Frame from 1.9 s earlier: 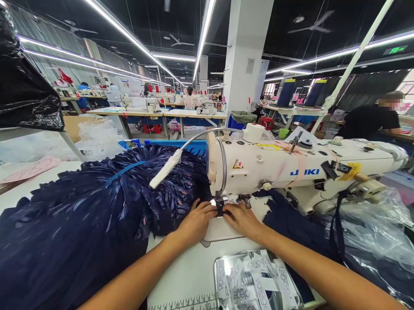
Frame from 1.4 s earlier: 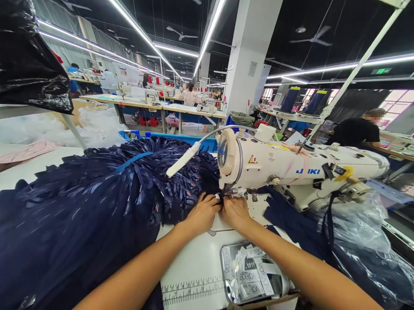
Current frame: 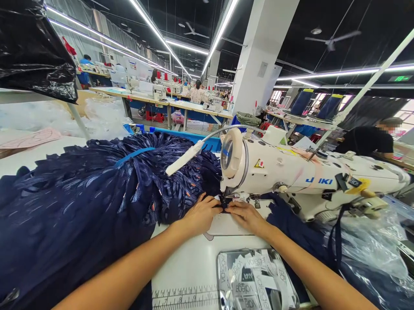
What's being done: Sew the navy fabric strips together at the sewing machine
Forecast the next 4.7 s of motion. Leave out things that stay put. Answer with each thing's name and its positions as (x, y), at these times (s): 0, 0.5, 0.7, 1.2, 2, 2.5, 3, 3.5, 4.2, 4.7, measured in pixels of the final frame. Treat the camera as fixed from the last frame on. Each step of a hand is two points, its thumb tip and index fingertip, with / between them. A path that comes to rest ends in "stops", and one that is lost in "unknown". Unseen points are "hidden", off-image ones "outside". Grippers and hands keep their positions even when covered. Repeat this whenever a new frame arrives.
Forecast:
navy fabric garment piece: (218, 202) (222, 200) (223, 198) (223, 197) (220, 198) (220, 198) (219, 198) (218, 197) (198, 198) (198, 198)
navy fabric garment piece: hidden hidden hidden hidden hidden hidden hidden hidden (159, 222) (148, 254)
left hand: (209, 215)/(224, 213) (210, 215)/(223, 212) (209, 214)/(222, 212) (207, 208)/(223, 208) (209, 202)/(217, 198) (210, 200)/(219, 198) (211, 199)/(218, 198) (212, 197)/(217, 197) (184, 207)/(183, 204) (160, 277)/(153, 296)
right hand: (232, 213)/(223, 213) (231, 214)/(222, 211) (231, 214)/(223, 213) (231, 214)/(223, 208) (231, 206)/(226, 205) (228, 205)/(227, 204) (227, 205)/(226, 207) (225, 204)/(226, 207) (234, 205)/(228, 206) (201, 235)/(191, 226)

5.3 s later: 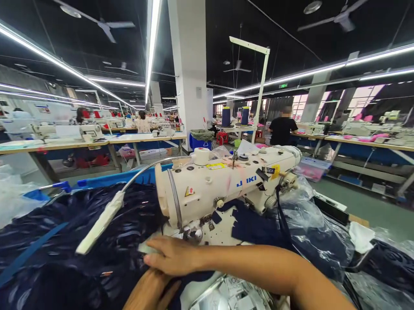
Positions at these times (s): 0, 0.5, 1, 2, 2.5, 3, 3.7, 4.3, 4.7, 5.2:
navy fabric garment piece: (165, 288) (188, 271) (166, 269) (165, 282) (163, 282) (164, 279) (162, 277) (161, 279) (158, 276) (159, 273)
small navy fabric tab: hidden (229, 204) (228, 206) (194, 254) (198, 258) (195, 254) (192, 248) (192, 249) (191, 247) (192, 245)
left hand: (175, 279)/(182, 273) (204, 272)/(204, 286) (188, 266)/(198, 266) (187, 298)/(200, 272) (187, 288)/(201, 282) (189, 289)/(201, 273) (189, 286)/(199, 277) (191, 281)/(201, 267) (191, 280)/(199, 264) (192, 269)/(198, 257)
right hand: (142, 260)/(144, 262) (236, 212)/(236, 217) (238, 209)/(236, 214) (198, 248)/(197, 250) (201, 250)/(200, 253) (201, 244)/(198, 252) (198, 246)/(198, 251) (202, 253)/(194, 255) (202, 247)/(193, 249) (205, 244)/(192, 247)

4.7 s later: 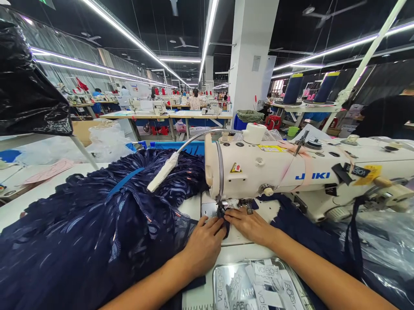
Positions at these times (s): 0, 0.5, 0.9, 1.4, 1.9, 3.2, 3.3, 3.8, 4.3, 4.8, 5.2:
navy fabric garment piece: (193, 225) (194, 223) (194, 220) (194, 220) (190, 218) (189, 218) (189, 216) (190, 208) (191, 205) (193, 205) (195, 203)
left hand: (218, 240)/(227, 232) (220, 232)/(226, 226) (220, 228)/(226, 221) (216, 229)/(227, 228) (212, 226)/(223, 223) (207, 231)/(222, 222) (206, 227)/(222, 221) (206, 218)/(221, 213) (206, 215)/(214, 207) (207, 212)/(215, 206) (210, 209)/(217, 207)
right hand: (233, 220)/(224, 218) (235, 218)/(223, 215) (236, 216)/(223, 211) (231, 217)/(225, 212) (228, 224)/(221, 219) (227, 225)/(222, 221) (226, 225)/(221, 219) (228, 205)/(222, 204) (231, 210)/(223, 213) (227, 211)/(226, 212) (226, 211)/(226, 210)

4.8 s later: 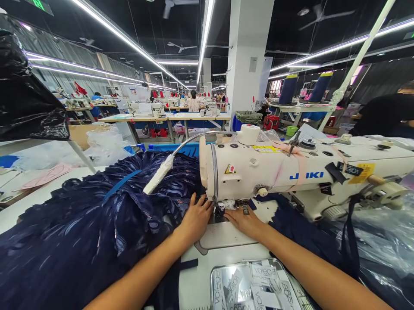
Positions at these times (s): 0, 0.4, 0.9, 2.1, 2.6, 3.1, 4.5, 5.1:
navy fabric garment piece: (191, 208) (192, 205) (196, 211) (181, 190) hidden hidden hidden hidden
navy fabric garment piece: hidden hidden hidden hidden hidden (206, 257) (190, 229) (194, 228)
small navy fabric tab: hidden hidden hidden hidden hidden (276, 198) (222, 224) (221, 220)
left hand: (205, 214)/(213, 208) (207, 211)/(215, 208) (206, 233)/(206, 225) unknown
right hand: (224, 213)/(224, 214) (224, 212)/(224, 211) (232, 216)/(219, 216) (169, 201)/(175, 196) (181, 206)/(185, 204) (276, 217)/(276, 215) (230, 223)/(227, 222) (229, 219)/(224, 223)

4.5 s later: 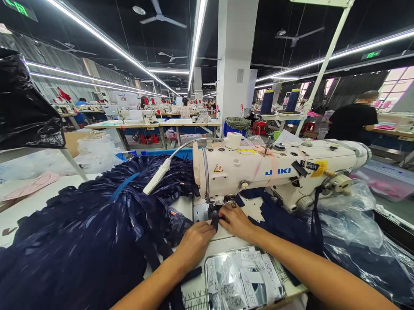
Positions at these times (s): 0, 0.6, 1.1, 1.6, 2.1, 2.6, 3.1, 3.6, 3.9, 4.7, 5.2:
navy fabric garment piece: (186, 227) (189, 227) (189, 227) (189, 226) (189, 223) (189, 223) (188, 222) (181, 217) (180, 217) (181, 218) (180, 211)
small navy fabric tab: (215, 220) (214, 218) (214, 216) (213, 216) (213, 213) stops
left hand: (210, 234)/(217, 236) (207, 242)/(214, 240) (207, 240)/(216, 238) (209, 239)/(216, 237) (213, 235)/(218, 230) (213, 227)/(218, 224) (209, 228)/(220, 223) (205, 222)/(213, 220) (203, 222)/(214, 220) (200, 227)/(212, 221) (197, 220)/(211, 217)
right hand: (222, 220)/(220, 219) (221, 217)/(217, 221) (218, 215)/(218, 221) (221, 221)/(214, 222) (226, 217)/(213, 217) (228, 216)/(214, 213) (223, 215)/(215, 210) (219, 220)/(212, 218) (219, 220)/(212, 221) (220, 221)/(213, 220) (219, 218)/(212, 215)

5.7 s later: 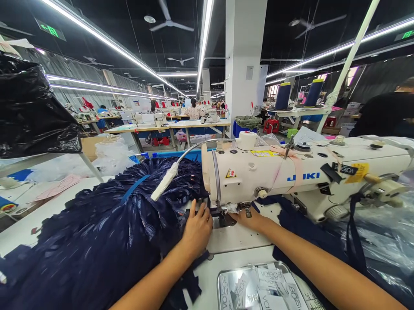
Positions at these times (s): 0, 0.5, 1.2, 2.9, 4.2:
navy fabric garment piece: (188, 212) (192, 208) (196, 204) hidden hidden
navy fabric garment piece: hidden hidden hidden (205, 244) (198, 235)
small navy fabric tab: hidden hidden hidden (272, 224) (260, 222)
left hand: (208, 221)/(213, 220) (207, 219)/(217, 212) (210, 212)/(217, 209) (231, 253)/(218, 265) (214, 248)/(230, 242)
right hand: (228, 213)/(227, 215) (228, 218)/(228, 217) (226, 216)/(230, 217) (281, 233)/(278, 238) (264, 221)/(258, 225)

